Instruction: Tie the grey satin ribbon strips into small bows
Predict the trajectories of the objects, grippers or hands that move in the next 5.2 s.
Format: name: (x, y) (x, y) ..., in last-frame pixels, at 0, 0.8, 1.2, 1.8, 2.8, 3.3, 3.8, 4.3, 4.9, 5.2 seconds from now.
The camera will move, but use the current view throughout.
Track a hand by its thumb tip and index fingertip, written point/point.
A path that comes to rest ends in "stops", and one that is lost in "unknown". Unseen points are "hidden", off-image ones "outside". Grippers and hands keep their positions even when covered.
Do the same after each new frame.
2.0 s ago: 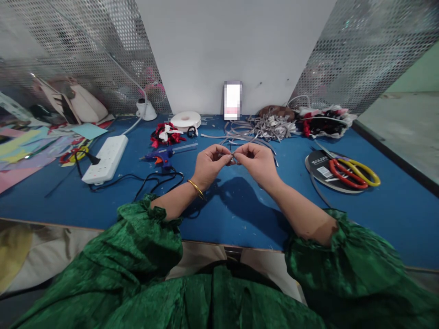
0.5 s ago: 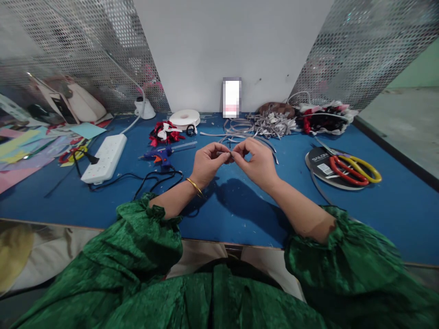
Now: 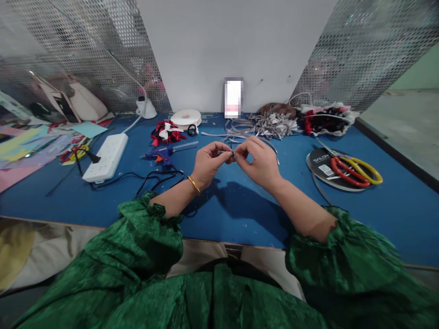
left hand: (235, 153)/(230, 153) (233, 151)/(230, 152) (234, 153)/(230, 153) (235, 153)/(231, 153) (236, 153)/(232, 159) (233, 151)/(228, 152) (230, 149)/(224, 153) (234, 153)/(229, 157) (237, 154)/(235, 159) (238, 157)/(235, 162)
right hand: (238, 154)/(238, 159) (236, 150)/(238, 154) (236, 152)/(238, 154) (237, 149)/(240, 155) (235, 151)/(239, 154) (240, 144)/(236, 151) (232, 150)/(235, 164) (236, 147)/(233, 155) (237, 150)/(240, 155) (236, 152)/(239, 156)

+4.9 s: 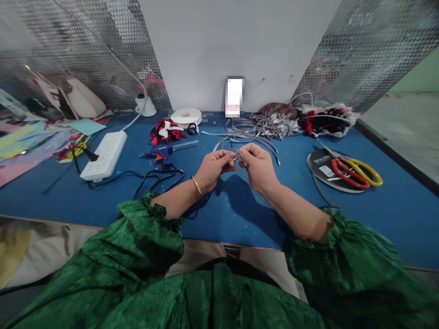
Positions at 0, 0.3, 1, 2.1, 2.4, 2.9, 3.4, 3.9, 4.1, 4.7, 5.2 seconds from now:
left hand: (239, 154)/(236, 158) (240, 156)/(236, 161) (229, 150)/(226, 153) (233, 159)/(232, 163) (232, 159)/(232, 162) (231, 159)/(232, 160) (233, 160)/(234, 159) (239, 162)/(235, 163) (237, 160)/(234, 162) stops
right hand: (239, 150)/(242, 155) (238, 152)/(240, 156) (233, 158)/(231, 153) (235, 155)/(228, 157) (234, 153)/(237, 156) (233, 154)/(235, 159) (233, 155)/(238, 159) (234, 154)/(237, 152) (236, 153)/(235, 149) (239, 156)/(235, 158) (234, 157)/(236, 160)

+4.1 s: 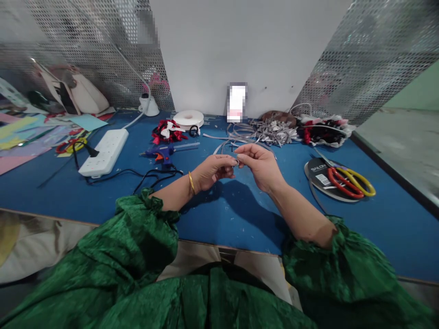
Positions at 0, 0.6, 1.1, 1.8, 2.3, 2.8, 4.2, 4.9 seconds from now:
left hand: (238, 163)/(235, 166) (234, 163)/(231, 165) (236, 165)/(233, 167) (236, 167)/(231, 168) (236, 164)/(233, 167) (233, 163)/(230, 166) (236, 160)/(231, 154) (240, 160)/(235, 160)
right hand: (237, 157)/(237, 153) (240, 160)/(235, 162) (235, 160)/(237, 163) (236, 161)/(237, 165) (237, 160)/(237, 164) (233, 162)/(234, 165) (236, 158)/(239, 162) (236, 163)/(239, 164)

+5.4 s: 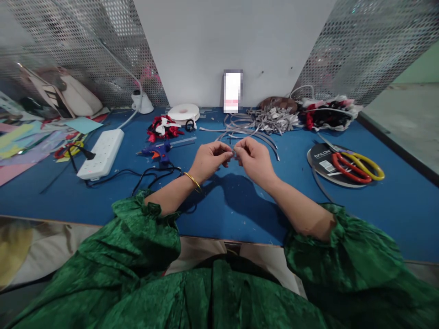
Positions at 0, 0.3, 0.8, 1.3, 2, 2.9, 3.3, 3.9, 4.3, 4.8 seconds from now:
small grey satin ribbon bow: (234, 153) (234, 156) (230, 148) (229, 154) (229, 152) (234, 152) (231, 153) (232, 157) (227, 158) (225, 162)
left hand: (236, 154)/(232, 154) (237, 154)/(233, 156) (230, 149)/(227, 150) (231, 156)/(230, 157) (227, 155)/(230, 154) (233, 153)/(231, 154) (234, 155)/(232, 155) (231, 158)/(231, 159) (232, 163)/(229, 163) (229, 168)/(229, 165)
right hand: (235, 149)/(237, 154) (236, 147)/(237, 151) (233, 148)/(235, 148) (233, 151)/(233, 154) (232, 151)/(232, 154) (237, 148)/(234, 144) (232, 149)/(233, 151) (233, 152)/(234, 151) (234, 156)/(226, 158) (234, 160)/(225, 165)

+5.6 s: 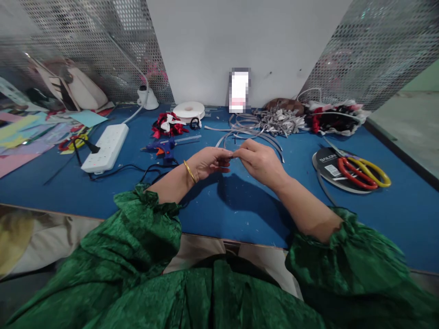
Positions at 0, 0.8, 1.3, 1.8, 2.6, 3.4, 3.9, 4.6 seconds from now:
small grey satin ribbon bow: (233, 156) (233, 152) (235, 156) (234, 154) (236, 150) (235, 144) (237, 147) (239, 151)
left hand: (235, 155)/(231, 157) (236, 149)/(233, 152) (236, 151)/(233, 153) (236, 151)/(234, 154) (238, 150)/(237, 149) (238, 147)/(238, 142) (240, 151)/(240, 145) (241, 153)/(239, 149)
right hand: (241, 155)/(231, 158) (232, 155)/(236, 153) (237, 152)/(239, 154) (239, 153)/(235, 157) (240, 152)/(237, 155) (248, 142)/(243, 140) (242, 145)/(242, 148) (244, 150)/(241, 151)

